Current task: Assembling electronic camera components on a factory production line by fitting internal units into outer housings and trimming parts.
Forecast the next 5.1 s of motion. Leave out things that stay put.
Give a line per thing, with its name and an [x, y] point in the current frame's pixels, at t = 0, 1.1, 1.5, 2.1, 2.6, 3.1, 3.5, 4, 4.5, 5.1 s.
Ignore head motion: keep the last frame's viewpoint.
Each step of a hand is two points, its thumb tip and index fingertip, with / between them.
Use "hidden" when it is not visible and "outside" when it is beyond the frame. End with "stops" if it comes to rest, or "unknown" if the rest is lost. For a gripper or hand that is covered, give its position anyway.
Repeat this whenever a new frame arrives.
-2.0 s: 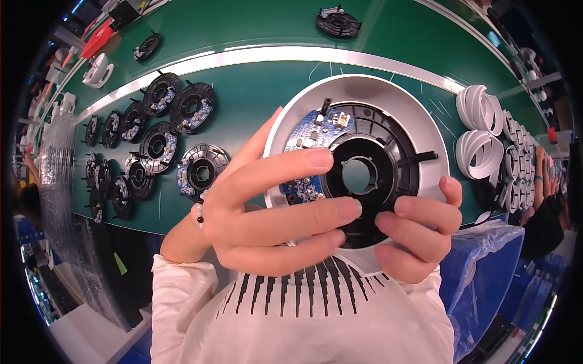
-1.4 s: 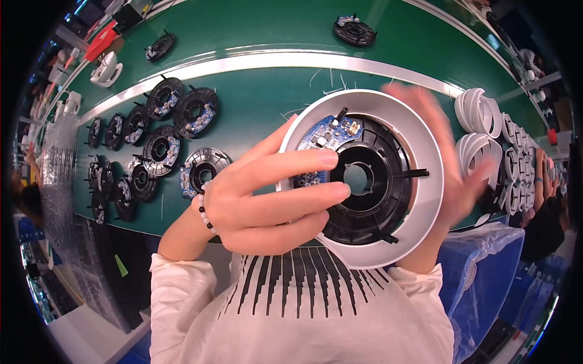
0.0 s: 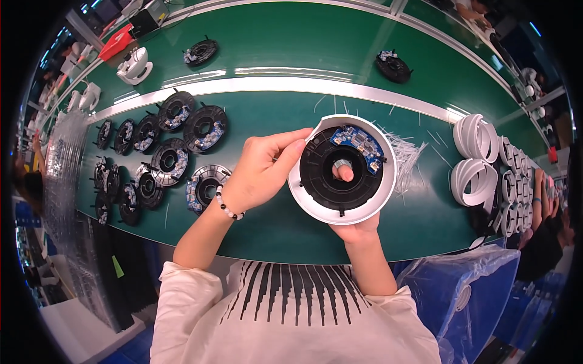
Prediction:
white ring housing: [343, 169] [338, 158] [338, 174] [306, 185] [330, 203] [336, 207] [339, 194] [321, 169] [300, 143] [366, 206]
black disc with circuit board: [343, 169] [337, 156] [344, 175] [307, 179] [327, 198] [335, 204] [342, 195] hidden hidden [363, 221]
black disc with circuit board: [393, 66] [393, 66] [393, 66] [428, 74] [331, 56] [272, 117] stops
black disc with circuit board: [200, 52] [200, 52] [200, 52] [200, 52] [200, 52] [261, 46] [249, 74] [231, 97] stops
left hand: [300, 144]/[310, 130] [309, 138]/[311, 137] [326, 174]/[322, 158] [276, 173]/[283, 160] [304, 192]/[307, 183] [312, 195]/[320, 186] [323, 188]/[328, 182] [318, 161]/[326, 149] [307, 163]/[305, 147] [342, 217]/[341, 185]
right hand: [370, 174]/[339, 155] [371, 162]/[356, 149] [384, 148]/[351, 138] [427, 84]/[435, 70] [337, 79]/[337, 67] [268, 74]/[267, 49] [260, 85]/[252, 72] [265, 100]/[245, 79] [325, 135]/[333, 121] [423, 201]/[394, 195]

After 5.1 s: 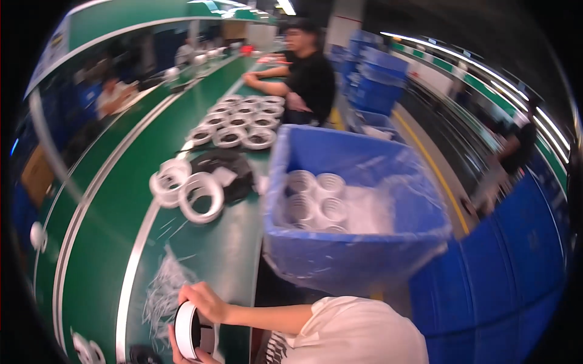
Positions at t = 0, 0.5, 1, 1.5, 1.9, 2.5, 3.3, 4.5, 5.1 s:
white ring housing: [189, 331] [193, 317] [192, 326] [199, 327] [198, 317] [192, 323] [153, 319] [139, 323] [164, 302]
black disc with circuit board: [202, 334] [206, 325] [206, 334] [197, 327] [184, 314] [179, 320] [151, 320] [136, 323] [149, 297]
left hand: [199, 348]/[178, 343] [201, 341]/[177, 328] [201, 346]/[182, 324] [207, 338]/[182, 324] [210, 339]/[180, 321] [208, 338]/[185, 334] [133, 336]/[136, 325] [124, 342]/[122, 339] [181, 328]/[149, 331]
right hand: [184, 289]/[185, 306] [191, 287]/[193, 295] [189, 300]/[192, 304] [185, 286]/[189, 296] [190, 260]/[179, 289] [160, 286]/[162, 312] [150, 274]/[145, 290] [144, 297]/[143, 296] [156, 262]/[148, 285]

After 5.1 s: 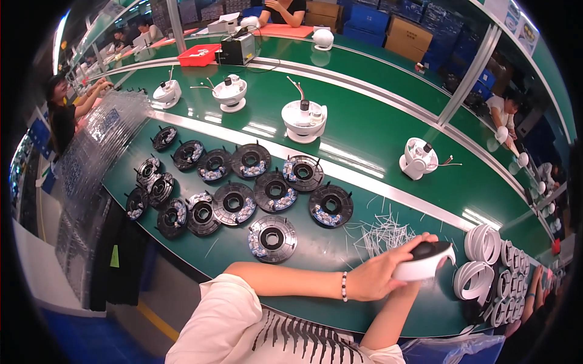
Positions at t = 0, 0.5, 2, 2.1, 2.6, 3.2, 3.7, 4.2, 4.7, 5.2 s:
white ring housing: [424, 266] [418, 282] [411, 247] [421, 246] [413, 244] [415, 259] [406, 267] [414, 251] [398, 254] [405, 230]
black disc with circuit board: [428, 249] [417, 269] [412, 243] [423, 243] [414, 242] [409, 270] [400, 280] [406, 267] [390, 263] [411, 230]
left hand: [402, 283]/[413, 258] [388, 299]/[404, 279] [378, 260]/[378, 236] [389, 246]/[395, 230] [386, 212]/[398, 225] [406, 282]/[421, 237] [391, 285]/[397, 247] [388, 253]/[395, 222] [393, 273]/[414, 238] [398, 270]/[408, 253]
right hand: [449, 252]/[430, 242] [438, 240]/[415, 246] [445, 255]/[439, 235] [451, 258]/[452, 240] [436, 263]/[457, 234] [410, 278]/[435, 258] [399, 286]/[426, 260] [412, 280]/[439, 247] [389, 280]/[406, 243] [427, 293]/[438, 234]

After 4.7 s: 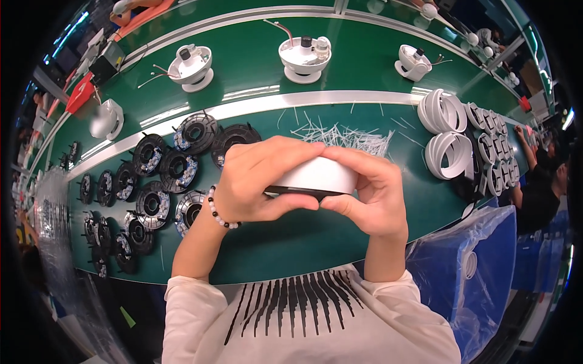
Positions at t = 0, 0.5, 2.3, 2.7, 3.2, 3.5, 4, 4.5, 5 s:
white ring housing: [312, 175] [297, 142] [284, 178] [272, 190] [277, 190] [266, 190] [272, 189] [286, 184] [316, 209]
black disc with circuit board: [305, 192] [305, 137] [263, 185] [269, 187] [275, 189] [264, 188] [274, 190] [286, 179] [313, 201]
left hand: [320, 203]/[319, 146] [323, 195]/[308, 174] [230, 161]/[274, 148] [233, 166]/[273, 155] [229, 165]/[283, 157] [228, 180]/[270, 160] [254, 188]/[275, 148] [256, 151]/[282, 151] [292, 182]/[310, 198]
right hand: [318, 213]/[319, 155] [375, 218]/[371, 122] [277, 226]/[312, 138] [266, 232]/[296, 150] [272, 226]/[294, 151] [260, 228]/[291, 147] [260, 226]/[292, 161] [305, 201]/[295, 199] [322, 240]/[321, 211]

